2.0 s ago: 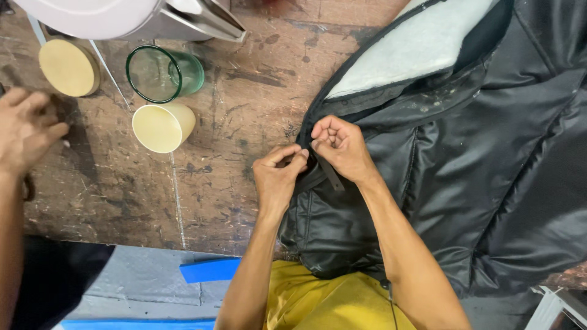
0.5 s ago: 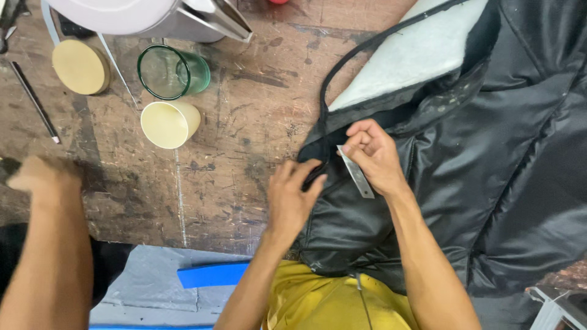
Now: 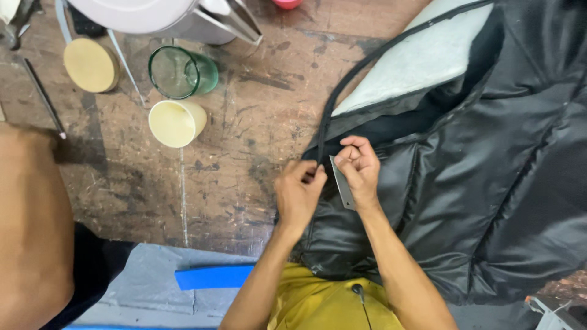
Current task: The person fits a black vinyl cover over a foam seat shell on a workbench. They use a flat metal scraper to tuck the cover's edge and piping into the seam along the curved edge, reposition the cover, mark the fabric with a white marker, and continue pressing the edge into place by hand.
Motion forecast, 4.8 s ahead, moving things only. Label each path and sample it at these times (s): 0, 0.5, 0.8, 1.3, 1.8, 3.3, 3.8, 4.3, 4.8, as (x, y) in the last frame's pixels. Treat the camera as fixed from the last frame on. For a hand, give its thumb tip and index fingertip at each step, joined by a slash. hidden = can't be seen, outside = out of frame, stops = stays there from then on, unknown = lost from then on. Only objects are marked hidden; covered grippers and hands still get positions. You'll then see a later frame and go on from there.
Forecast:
black vinyl cover with white padding: (460, 160) (457, 163) (455, 162) (456, 162) (451, 157) (444, 159) (445, 159) (445, 156) (454, 162)
flat metal scraper blade: (343, 183) (332, 189) (332, 185) (327, 184) (346, 190) (314, 196) (314, 197) (319, 195) (360, 210)
left hand: (321, 168)/(315, 164) (316, 166)/(315, 167) (313, 169)/(312, 170) (285, 166)/(285, 167) (310, 189)/(307, 173) (295, 176)/(289, 180) (293, 175)/(287, 179) (296, 187)/(290, 176) (330, 199)/(324, 193)
right hand: (337, 157)/(343, 142) (325, 162)/(330, 151) (326, 160)/(333, 147) (323, 161)/(330, 149) (339, 165)/(345, 151) (308, 172)/(316, 158) (305, 173)/(314, 157) (314, 170)/(324, 156) (354, 183)/(362, 169)

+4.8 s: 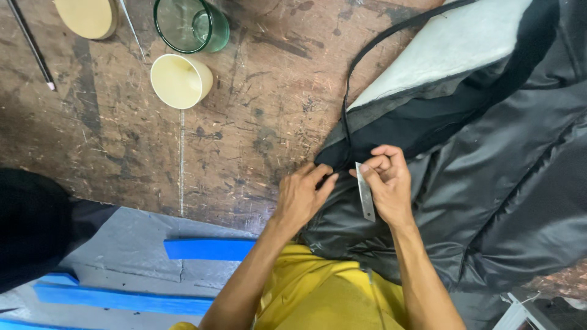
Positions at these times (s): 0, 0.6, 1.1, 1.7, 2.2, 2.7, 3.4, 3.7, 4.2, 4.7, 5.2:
black vinyl cover with white padding: (470, 151) (467, 156) (464, 157) (461, 158) (461, 158) (464, 145) (464, 154) (461, 154) (460, 150) (468, 132) (473, 127)
flat metal scraper blade: (365, 192) (339, 194) (339, 197) (334, 193) (354, 192) (344, 190) (329, 195) (325, 191) (322, 194) (337, 180) (394, 171)
left hand: (335, 179)/(330, 172) (323, 169)/(319, 170) (324, 176)/(319, 172) (311, 176)/(310, 176) (312, 194)/(308, 179) (322, 181)/(317, 170) (313, 176)/(306, 174) (305, 178)/(298, 177) (306, 179)/(300, 176) (313, 186)/(307, 172) (374, 198)/(368, 183)
right hand: (361, 165)/(372, 152) (337, 167)/(343, 153) (330, 169)/(333, 158) (328, 168)/(332, 158) (346, 168)/(351, 152) (340, 165)/(345, 152) (320, 169)/(322, 163) (319, 167)/(323, 156) (314, 169)/(318, 154) (334, 157)/(338, 138) (394, 149)/(403, 128)

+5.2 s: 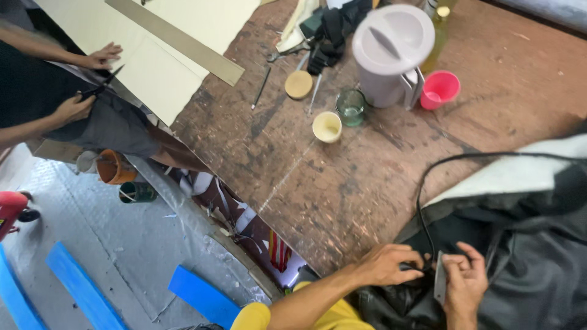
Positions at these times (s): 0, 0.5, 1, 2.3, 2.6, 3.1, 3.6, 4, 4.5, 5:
black vinyl cover with white padding: (523, 257) (565, 308) (584, 314) (513, 264) (503, 258) (492, 254) (493, 252) (491, 249) (492, 254) (497, 255)
flat metal scraper blade: (440, 278) (452, 303) outside (438, 327) (398, 315) hidden hidden hidden hidden hidden
left hand: (418, 275)/(416, 263) (381, 273)/(389, 263) (392, 282)/(399, 275) (325, 208)/(317, 203) (328, 221)/(318, 214) (337, 217)/(330, 212) (337, 205)/(323, 206) (346, 190)/(341, 184) (352, 192)/(350, 187) (349, 188)/(350, 186)
right hand: (446, 257)/(458, 243) (447, 279)/(451, 260) (486, 302)/(489, 281) (444, 309)/(441, 296) (403, 294)/(398, 286) (339, 259)/(353, 247) (355, 262)/(359, 255) (358, 265)/(360, 258) (353, 267)/(359, 256) (353, 270)/(359, 257)

